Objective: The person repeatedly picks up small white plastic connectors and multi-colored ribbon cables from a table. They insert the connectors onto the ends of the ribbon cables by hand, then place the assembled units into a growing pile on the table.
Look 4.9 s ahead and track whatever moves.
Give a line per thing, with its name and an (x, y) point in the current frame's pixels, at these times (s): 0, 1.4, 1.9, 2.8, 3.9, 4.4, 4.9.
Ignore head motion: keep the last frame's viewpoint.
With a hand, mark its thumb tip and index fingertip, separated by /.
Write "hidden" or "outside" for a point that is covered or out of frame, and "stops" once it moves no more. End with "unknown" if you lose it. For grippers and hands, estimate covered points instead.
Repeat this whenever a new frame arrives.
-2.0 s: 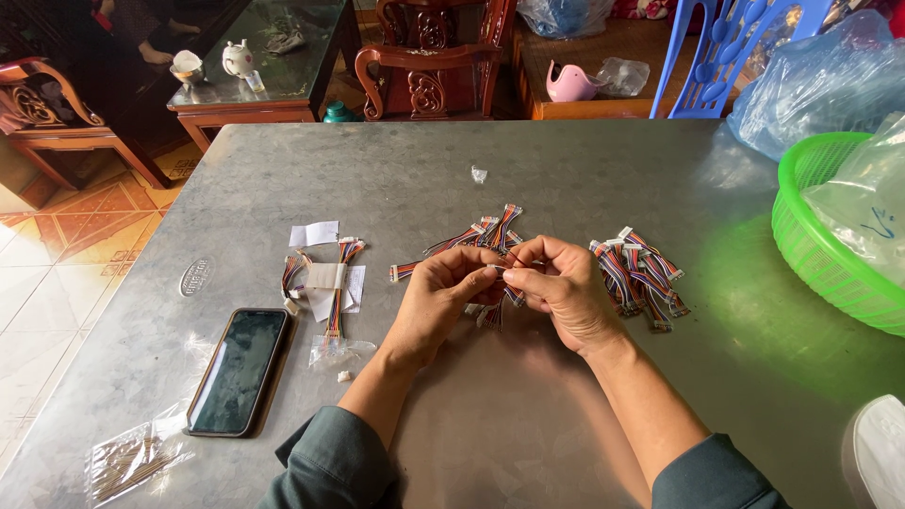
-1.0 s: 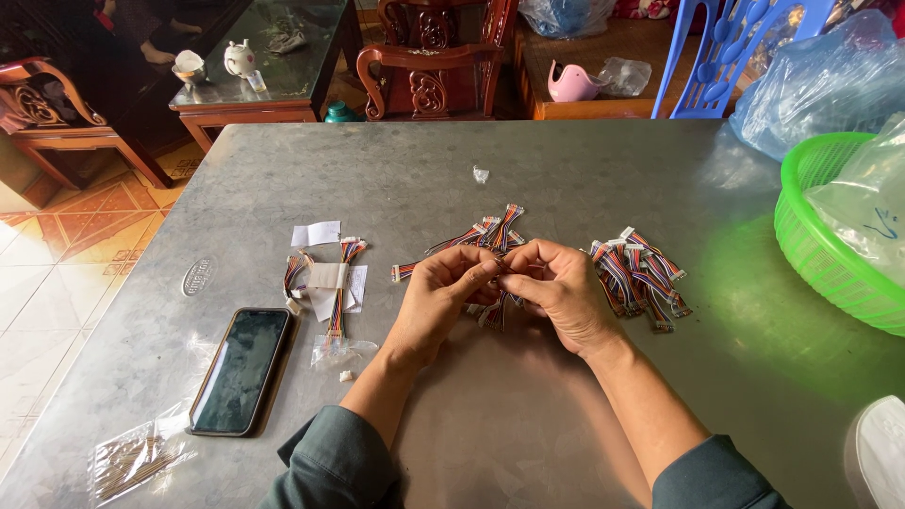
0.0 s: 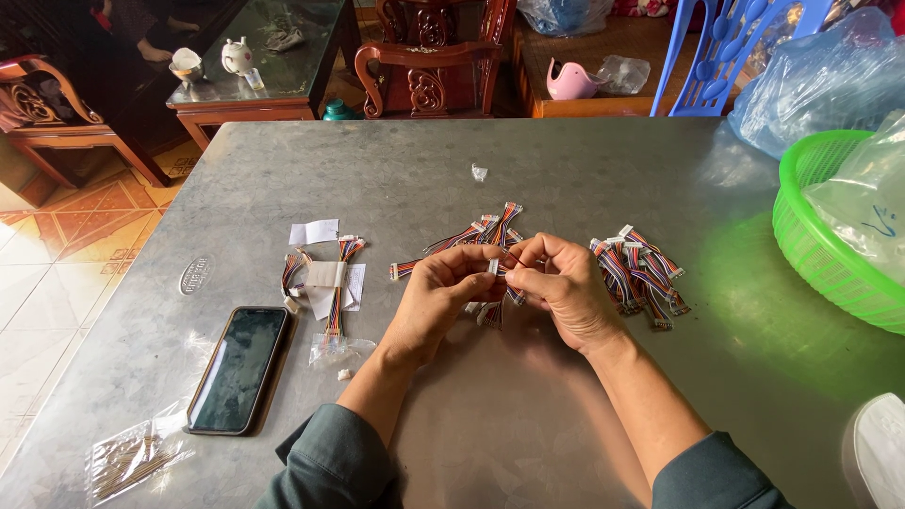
left hand: (494, 276)/(502, 252) (496, 268)/(504, 252) (497, 269)/(503, 251) (498, 269)/(507, 250) (463, 282)/(475, 264) (461, 289)/(467, 279) (479, 322)/(478, 299)
right hand: (506, 277)/(521, 276) (507, 277)/(525, 273) (504, 275)/(519, 275) (505, 278)/(522, 279) (515, 279)/(518, 274) (513, 295)/(510, 280) (516, 285)/(509, 278)

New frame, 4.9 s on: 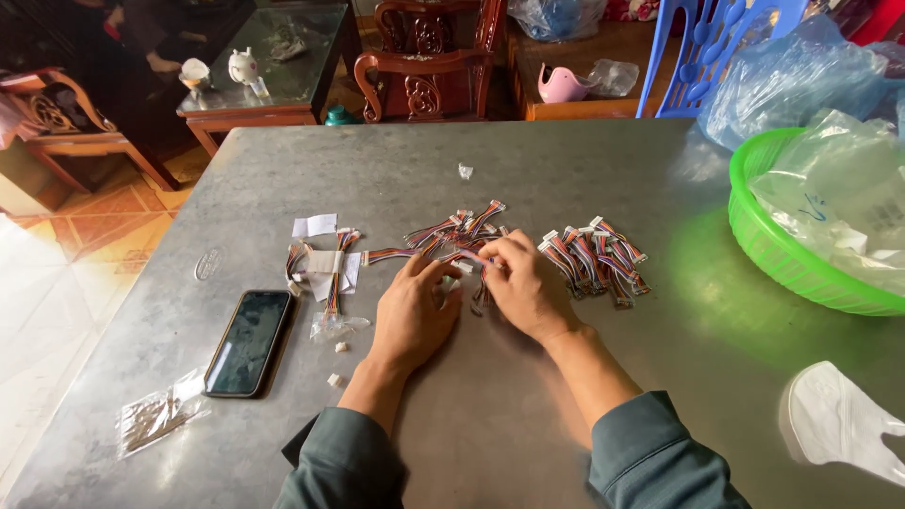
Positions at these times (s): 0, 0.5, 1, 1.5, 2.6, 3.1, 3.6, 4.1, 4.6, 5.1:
multi-colored ribbon cable: (471, 259) (477, 251) (466, 258) (472, 262) (498, 247) (487, 254) (484, 253) (486, 257) (493, 257) (487, 262)
left hand: (458, 300)/(457, 280) (466, 299)/(451, 274) (457, 277)/(462, 269) (444, 269)/(446, 250) (462, 291)/(451, 278) (456, 295)/(448, 288) (462, 291)/(455, 285) (456, 262)/(468, 256) (453, 259)/(459, 244) (460, 262)/(464, 251)
right hand: (491, 268)/(484, 261) (500, 263)/(495, 246) (480, 278)/(485, 273) (483, 282)/(478, 270) (485, 248)/(488, 253) (472, 264)/(477, 267) (475, 261)/(479, 264) (477, 269)/(480, 264) (470, 269)/(478, 266) (468, 269)/(477, 267)

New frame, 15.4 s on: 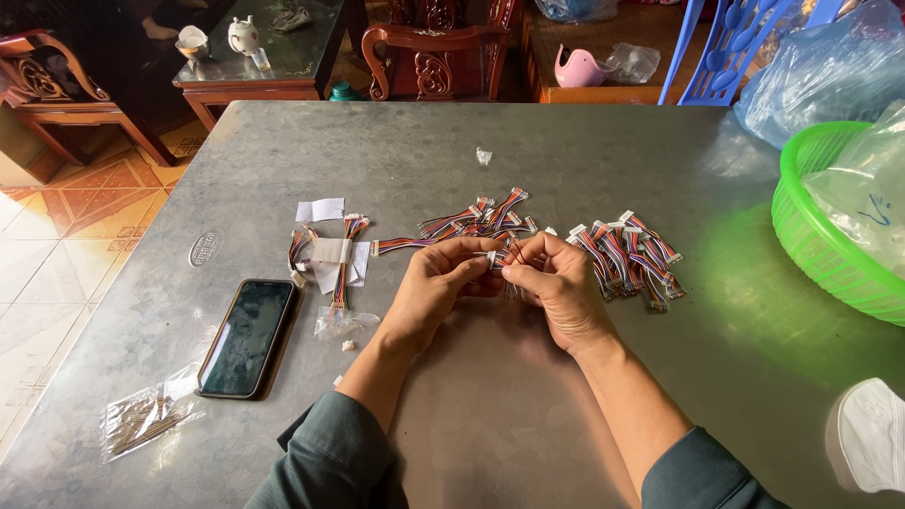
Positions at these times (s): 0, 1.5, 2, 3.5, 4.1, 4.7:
left hand: (490, 259)/(500, 247) (489, 264)/(498, 248) (489, 263)/(500, 247) (493, 267)/(502, 239) (457, 268)/(469, 250) (463, 278)/(465, 268)
right hand: (501, 269)/(516, 269) (503, 272)/(516, 273) (501, 270)/(515, 270) (499, 268)/(513, 266) (540, 239)/(531, 221) (515, 226)/(502, 211)

